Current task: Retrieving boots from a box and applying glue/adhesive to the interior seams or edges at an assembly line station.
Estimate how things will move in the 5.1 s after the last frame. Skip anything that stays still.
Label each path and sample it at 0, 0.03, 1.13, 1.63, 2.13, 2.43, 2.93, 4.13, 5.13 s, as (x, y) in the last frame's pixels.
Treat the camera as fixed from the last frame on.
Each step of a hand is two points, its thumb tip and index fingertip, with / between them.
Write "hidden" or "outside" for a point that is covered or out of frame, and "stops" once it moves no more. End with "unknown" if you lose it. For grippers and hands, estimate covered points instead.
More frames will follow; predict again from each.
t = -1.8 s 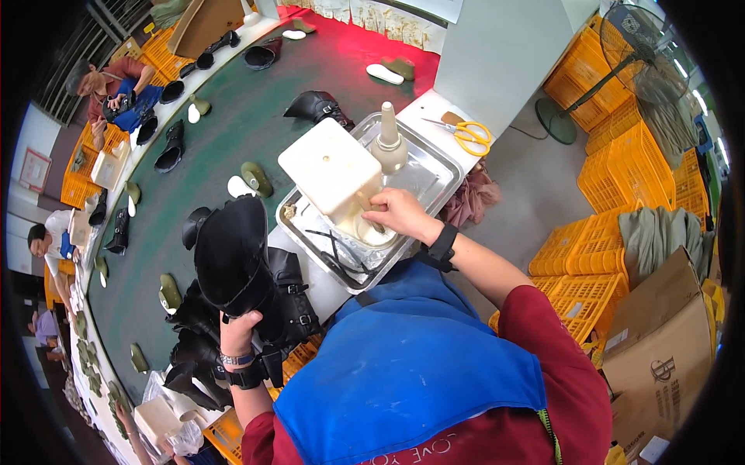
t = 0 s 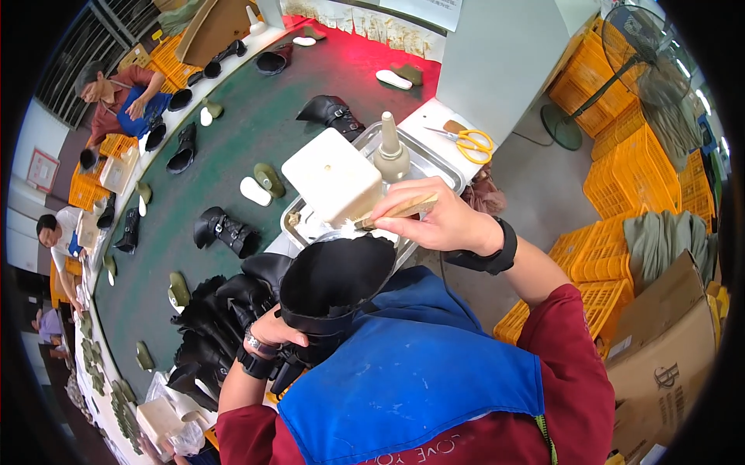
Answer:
black quilted boot upper with buckles: (329, 293) (330, 292) (331, 255) (313, 247) (336, 261) (309, 247) (313, 241) (267, 251) (286, 243)
wooden-handled glue brush: (396, 212) (397, 211) (382, 180) (384, 189) (375, 178) (383, 189) (390, 192) (386, 228) (360, 221)
left hand: (302, 345)/(327, 298) (303, 346)/(327, 297) (335, 300)/(294, 247) (318, 287)/(285, 245) (332, 303)/(305, 258) (313, 290)/(279, 244) (318, 283)/(286, 245) (308, 282)/(252, 252) (304, 273)/(270, 248)
right hand: (380, 227)/(374, 219) (379, 226)/(373, 219) (368, 182)/(378, 192) (371, 191)/(373, 194) (361, 183)/(362, 185) (378, 179)/(372, 189) (383, 183)/(377, 189) (381, 230)/(394, 234) (349, 225)/(349, 223)

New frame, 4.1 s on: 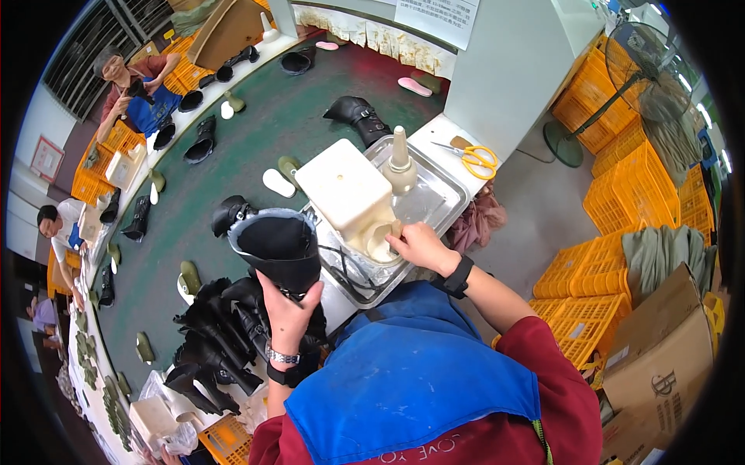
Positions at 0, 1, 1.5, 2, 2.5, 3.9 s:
black quilted boot upper with buckles: (279, 253) (299, 246) (307, 246) (292, 241) (291, 262) (342, 285)
wooden-handled glue brush: (395, 237) (378, 225) (380, 226) (408, 194) (443, 175) (385, 217)
left hand: (318, 286)/(264, 253) (314, 277)/(284, 250) (311, 278)/(290, 251) (322, 278)/(290, 248) (254, 262)/(265, 239) (307, 266)/(321, 251)
right hand: (388, 239)/(400, 243) (364, 230)/(363, 229) (365, 230)/(366, 227) (393, 193)/(389, 191) (441, 167)/(430, 173) (374, 238)/(383, 230)

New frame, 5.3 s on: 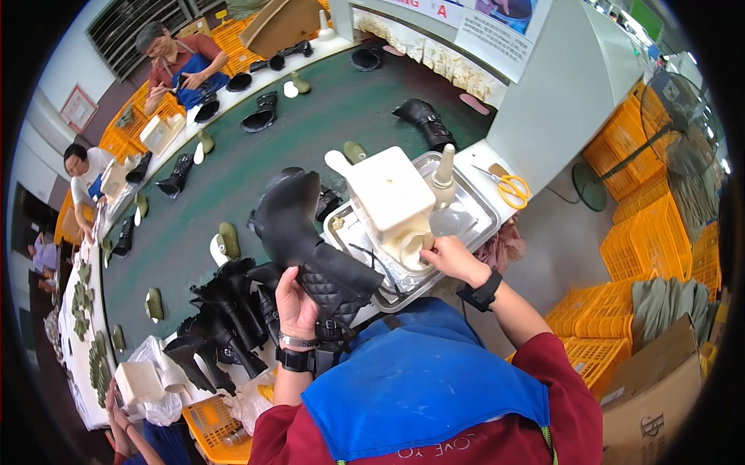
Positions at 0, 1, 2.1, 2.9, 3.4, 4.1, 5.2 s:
black quilted boot upper with buckles: (309, 253) (274, 265) (255, 290) (244, 277) (183, 298) (157, 245) (194, 263)
left hand: (293, 267)/(305, 253) (257, 308)/(277, 291) (278, 354)/(269, 331) (272, 342)/(259, 320) (205, 346)/(192, 329) (154, 267)/(155, 268) (260, 324)/(253, 300)
right hand: (422, 252)/(427, 252) (322, 290)/(311, 281) (298, 331)/(293, 327) (292, 319)/(283, 303) (343, 303)/(334, 291) (429, 278)/(424, 274) (354, 292)/(348, 278)

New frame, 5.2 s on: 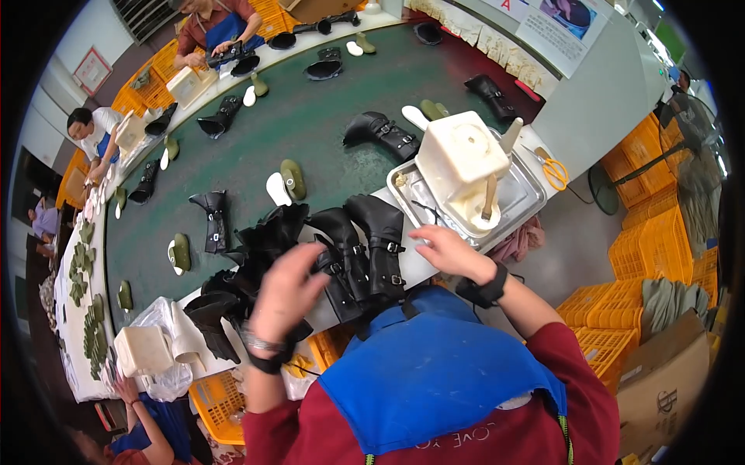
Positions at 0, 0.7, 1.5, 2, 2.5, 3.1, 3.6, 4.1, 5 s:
black leather boot upper with buckles: (383, 242) (416, 197) (541, 200) (477, 211) hidden hidden (477, 210) (472, 243) (467, 247)
left hand: (319, 278)/(316, 249) (356, 290)/(347, 261) (545, 248)/(540, 179) (518, 208)/(512, 177) (463, 191)/(468, 180) (458, 201)/(450, 189) (448, 214)/(453, 194) (433, 220)/(441, 221) (424, 222)/(432, 224)
right hand: (419, 249)/(412, 235) (443, 175)/(442, 182) (530, 196)/(521, 194) (459, 235)/(445, 217) (466, 191)/(456, 198) (459, 223)/(450, 215) (479, 208)/(473, 206) (473, 227)/(466, 234) (467, 226)/(460, 236)

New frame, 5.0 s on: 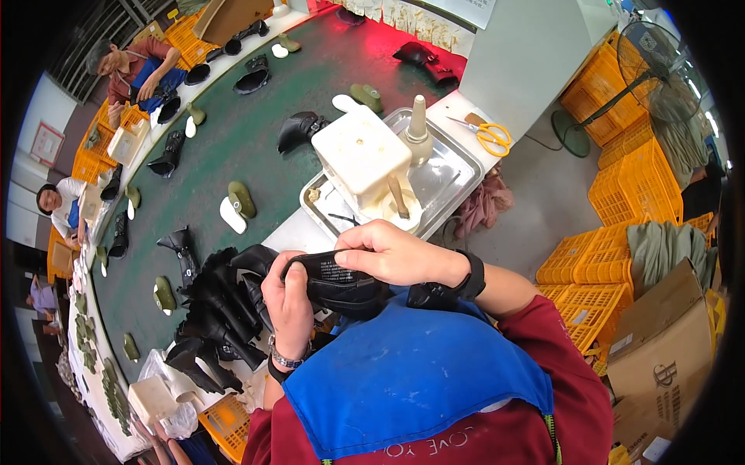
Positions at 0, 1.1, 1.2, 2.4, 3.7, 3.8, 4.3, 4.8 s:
black leather boot upper with buckles: (338, 285) (450, 204) (449, 204) (484, 230) (459, 260) (458, 260) (460, 255) (451, 252)
left hand: (294, 267)/(306, 264) (353, 241)/(366, 206) (359, 242)/(371, 205) (394, 294)/(404, 259) (386, 277)/(377, 224) (389, 280)/(379, 221) (397, 280)/(380, 213) (394, 281)/(368, 214)
right hand: (334, 262)/(338, 269) (465, 215)/(444, 223) (467, 212)/(446, 224) (503, 207)/(481, 202) (479, 220)/(458, 215) (481, 220)/(461, 212) (497, 187)/(475, 180) (480, 203)/(458, 198)

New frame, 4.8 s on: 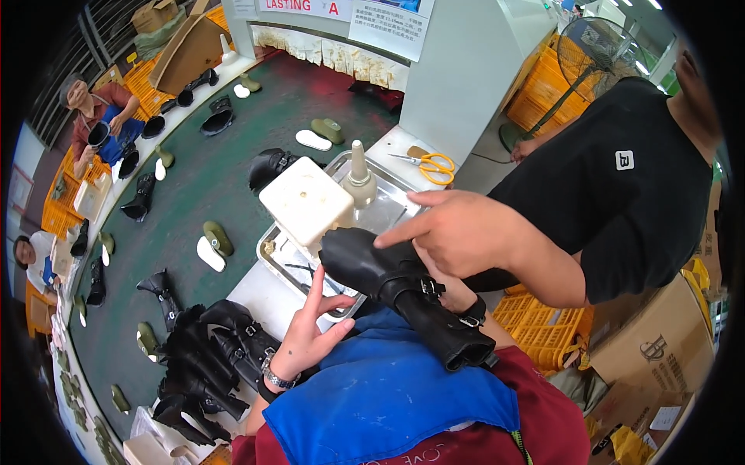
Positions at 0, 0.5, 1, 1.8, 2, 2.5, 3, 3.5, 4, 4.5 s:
wooden-handled glue brush: hidden hidden (342, 247) (342, 247) (342, 247) (342, 247) (350, 235) (376, 238) (392, 227) (383, 201)
black leather boot upper with buckles: (402, 288) (399, 285) (282, 216) (239, 342) (243, 339) (233, 338) (182, 331) (220, 258) (287, 301) (331, 293)
left hand: (350, 323)/(317, 265) (349, 325)/(308, 269) (251, 369)/(225, 349) (273, 355)/(214, 337) (277, 357)/(223, 338) (267, 358)/(204, 336) (211, 380)/(198, 323) (223, 302)/(229, 247) (264, 348)/(289, 295) (298, 346)/(332, 292)
right hand: (423, 239)/(401, 236) (413, 252)/(386, 250) (315, 228)/(309, 214) (264, 376)/(250, 349) (261, 383)/(248, 367) (297, 339)/(284, 315) (348, 242)/(354, 232) (370, 238)/(375, 238) (385, 224)/(387, 229) (370, 213)/(361, 209)

